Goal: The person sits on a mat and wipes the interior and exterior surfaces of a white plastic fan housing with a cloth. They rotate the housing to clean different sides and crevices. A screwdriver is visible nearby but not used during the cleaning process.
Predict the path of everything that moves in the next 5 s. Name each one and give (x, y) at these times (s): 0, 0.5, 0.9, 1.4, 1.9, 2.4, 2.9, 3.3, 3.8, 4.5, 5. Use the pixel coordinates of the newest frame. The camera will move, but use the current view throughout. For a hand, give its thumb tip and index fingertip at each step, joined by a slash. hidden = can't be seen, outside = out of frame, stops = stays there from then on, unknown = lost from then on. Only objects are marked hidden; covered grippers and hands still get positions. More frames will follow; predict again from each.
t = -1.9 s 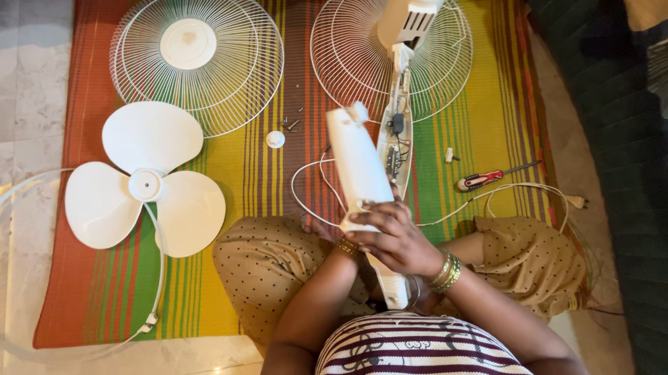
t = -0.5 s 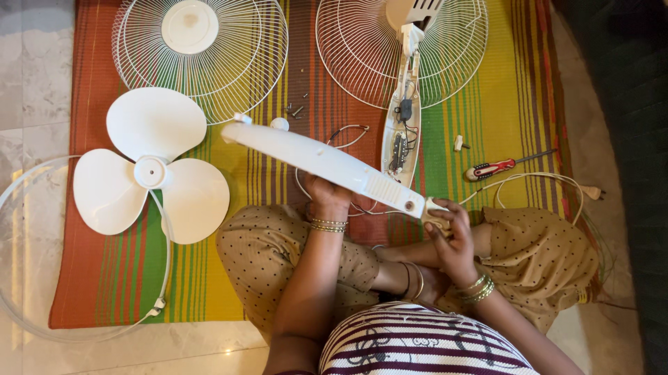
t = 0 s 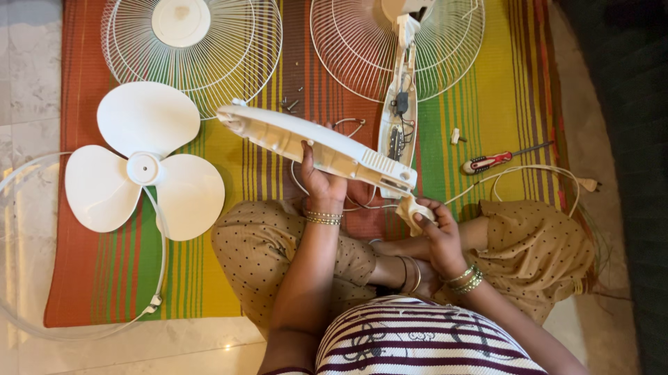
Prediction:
white plastic fan housing cover: (317, 148) (316, 141) (322, 138) (336, 140) (337, 144) (335, 146) (366, 147) (387, 148) (395, 161) (401, 162) (396, 166)
cream cleaning cloth: (413, 213) (406, 214) (381, 194) (383, 201) (389, 200) (392, 205) (382, 200) (390, 201) (390, 208) (391, 206) (393, 221)
left hand: (308, 144)/(310, 127) (312, 149)/(318, 133) (324, 152)/(330, 136) (336, 155)/(344, 138) (337, 157)/(344, 140) (324, 153)/(336, 137) (342, 159)/(366, 145) (360, 163)/(383, 149) (373, 179)/(389, 154) (376, 174)/(393, 159) (376, 177)/(388, 154)
right hand: (418, 217)/(419, 202) (403, 220)/(409, 209) (383, 201)/(387, 192) (384, 203)/(383, 192) (390, 204)/(388, 194) (396, 208)/(392, 197) (383, 202)/(380, 190) (392, 202)/(391, 188) (390, 211)/(395, 191) (389, 205)/(394, 194) (398, 229)/(397, 213)

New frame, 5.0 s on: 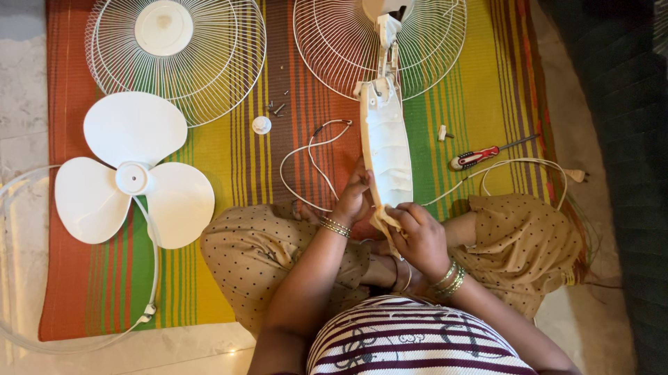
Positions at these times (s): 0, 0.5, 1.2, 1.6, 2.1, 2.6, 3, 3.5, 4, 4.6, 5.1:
white plastic fan housing cover: (388, 162) (383, 166) (382, 168) (383, 168) (378, 167) (375, 197) (413, 268) (418, 294) (397, 201) (393, 172) (392, 177)
cream cleaning cloth: (386, 218) (449, 172) (426, 189) (436, 189) (458, 199) (465, 262) outside outside (417, 201) (426, 167) (420, 179)
left hand: (368, 174)/(380, 150) (370, 177)/(374, 148) (370, 177)/(375, 149) (371, 178)/(375, 150) (366, 176)/(370, 150) (355, 225)/(362, 167) (396, 312)/(395, 211) (403, 337)/(407, 230) (388, 211)/(390, 164) (373, 181)/(383, 158) (372, 171)/(387, 176)
right hand: (392, 226)/(390, 210) (483, 165)/(468, 161) (436, 195)/(448, 196) (454, 179)/(462, 181) (499, 170)/(482, 177) (485, 234)/(487, 224) (465, 329)/(470, 326) (450, 336)/(456, 342) (399, 178)/(409, 171) (396, 177)/(399, 166) (395, 201)/(392, 190)

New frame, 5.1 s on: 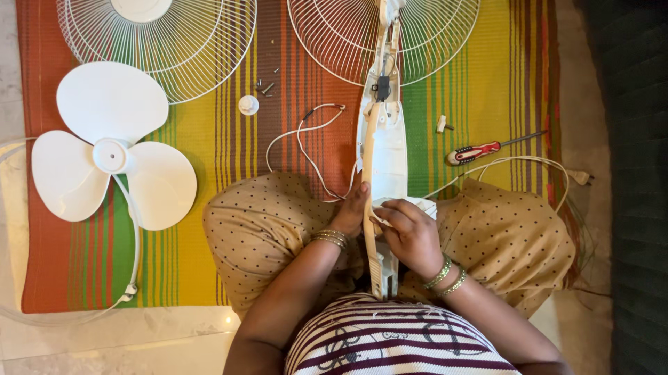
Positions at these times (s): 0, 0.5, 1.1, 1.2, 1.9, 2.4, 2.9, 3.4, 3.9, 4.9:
white plastic fan housing cover: (384, 190) (387, 197) (385, 195) (383, 194) (383, 192) (364, 189) (397, 190) (428, 238) (418, 243) (418, 243)
cream cleaning cloth: (407, 207) (408, 230) (405, 226) (390, 234) (449, 180) (449, 180) (449, 180) (449, 180) (449, 180) hidden
red-handled screwdriver: (492, 148) (492, 148) (492, 148) (492, 148) (481, 146) (498, 112) (545, 103) (612, 130) (463, 180) (376, 202)
left hand: (363, 184)/(379, 186) (370, 182)/(381, 170) (369, 182)/(383, 170) (365, 180)/(376, 166) (363, 179)/(375, 172) (331, 170)/(356, 162) (382, 160)/(399, 159) (426, 234)/(423, 207) (449, 223)/(437, 195) (374, 233)/(357, 203)
right hand: (382, 223)/(379, 212) (386, 250)/(381, 240) (373, 236)/(377, 230) (397, 228)/(399, 217) (493, 110)/(513, 112) (501, 92)/(509, 92) (580, 88)/(569, 83) outside/(665, 113) (546, 141)/(529, 137) (460, 177)/(451, 172)

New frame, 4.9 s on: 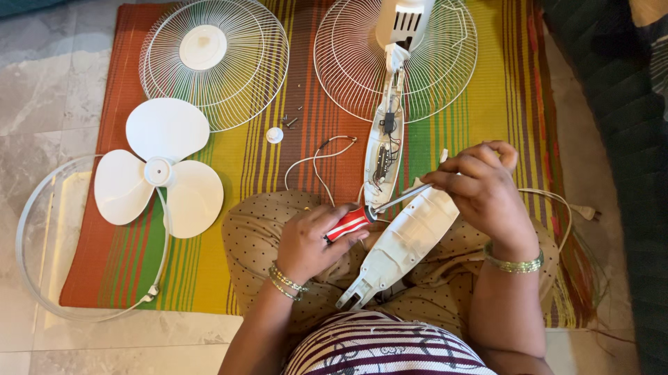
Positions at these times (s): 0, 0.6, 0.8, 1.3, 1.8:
red-handled screwdriver: (372, 213) (362, 215) (359, 215) (367, 209) (418, 185)
left hand: (366, 235)/(353, 209) (352, 238)/(345, 208) (343, 232)/(344, 205) (365, 227)/(358, 207) (367, 211)/(358, 167)
right hand: (438, 186)/(429, 180) (406, 205)/(399, 202) (396, 207)/(395, 204) (397, 190)/(392, 180) (397, 167)/(407, 155)

